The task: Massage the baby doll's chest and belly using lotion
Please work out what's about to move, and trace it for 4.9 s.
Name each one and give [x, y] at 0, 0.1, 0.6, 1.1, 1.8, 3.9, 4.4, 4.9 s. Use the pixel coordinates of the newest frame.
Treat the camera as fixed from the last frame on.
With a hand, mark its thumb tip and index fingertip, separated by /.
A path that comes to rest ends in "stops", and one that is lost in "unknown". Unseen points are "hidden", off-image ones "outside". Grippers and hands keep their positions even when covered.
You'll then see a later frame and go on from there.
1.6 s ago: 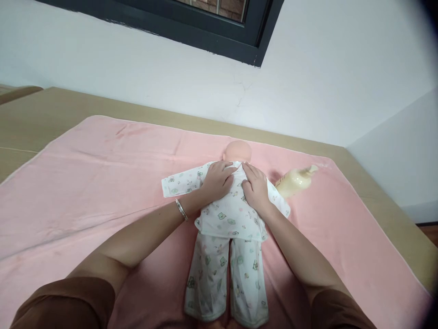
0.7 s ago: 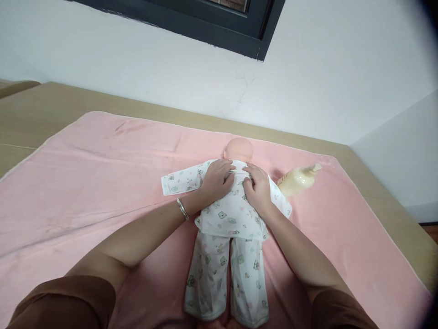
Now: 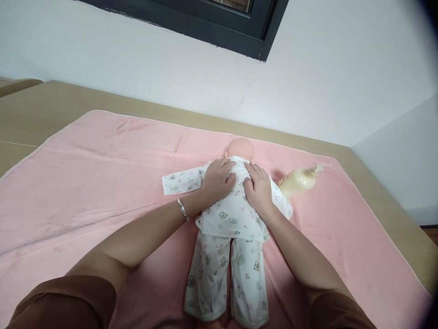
pink blanket: [181, 228] [181, 228] [181, 228] [181, 228] [181, 228] [181, 228] [181, 228] [159, 260]

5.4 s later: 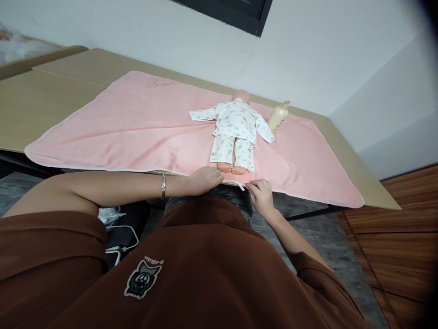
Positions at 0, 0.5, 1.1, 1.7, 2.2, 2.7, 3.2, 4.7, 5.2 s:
left hand: [217, 181]/[217, 185] [213, 186]/[214, 190] [197, 152]/[197, 150] [189, 158]/[187, 147] [192, 157]/[191, 147] [270, 89]/[272, 96] [269, 94]/[278, 97] [243, 80]/[246, 78] [243, 83]/[248, 88]
right hand: [249, 188]/[243, 185] [248, 191]/[243, 190] [289, 178]/[288, 171] [279, 179]/[282, 170] [284, 180]/[285, 174] [289, 92]/[291, 79] [277, 96]/[275, 100] [243, 92]/[245, 69] [228, 105]/[233, 75]

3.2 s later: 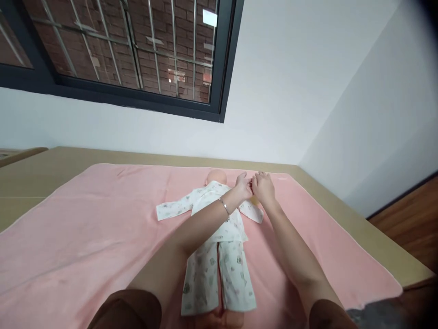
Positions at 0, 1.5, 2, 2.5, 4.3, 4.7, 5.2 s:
left hand: [247, 175]/[257, 177] [217, 180]/[219, 180] [218, 185]/[225, 186] [220, 180]/[231, 181] [204, 173]/[223, 179] [228, 193]/[234, 194] [204, 177]/[209, 179]
right hand: [255, 177]/[254, 177] [220, 195]/[217, 174] [204, 224]/[204, 190] [208, 217]/[209, 184] [196, 240]/[191, 210] [203, 236]/[194, 211] [214, 194]/[209, 186]

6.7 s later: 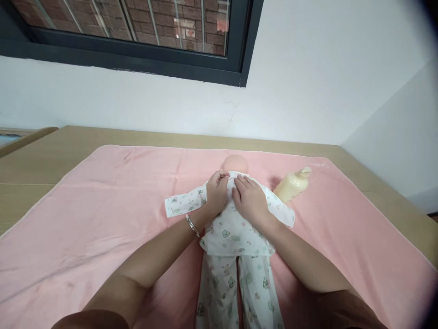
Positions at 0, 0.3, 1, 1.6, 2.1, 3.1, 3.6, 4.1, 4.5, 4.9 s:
left hand: [226, 177]/[230, 176] [226, 178]/[231, 178] [230, 189]/[231, 180] [234, 192]/[235, 187] [235, 192]/[236, 181] [231, 192]/[233, 180] [230, 192]/[233, 188] [230, 191]/[231, 181] stops
right hand: [235, 190]/[233, 180] [229, 199]/[220, 191] [242, 185]/[244, 183] [243, 191]/[237, 190] [241, 190]/[238, 181] [239, 192]/[240, 178] [243, 193]/[240, 186] [242, 192]/[239, 179] stops

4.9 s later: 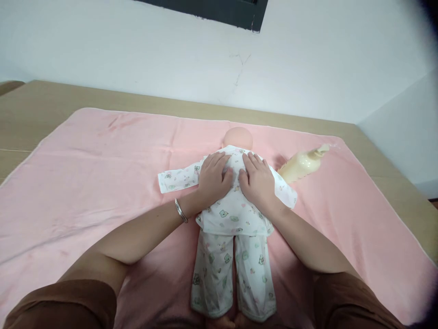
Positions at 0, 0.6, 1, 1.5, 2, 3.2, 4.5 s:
left hand: [230, 169]/[231, 158] [229, 169]/[232, 158] [231, 169]/[236, 161] [230, 168]/[233, 157] [231, 168]/[233, 157] [233, 170]/[230, 173] [231, 169]/[231, 158]
right hand: [243, 170]/[242, 155] [243, 171]/[242, 156] [242, 172]/[238, 162] [242, 170]/[239, 157] [240, 171]/[239, 157] [242, 173]/[238, 168] [241, 171]/[239, 158]

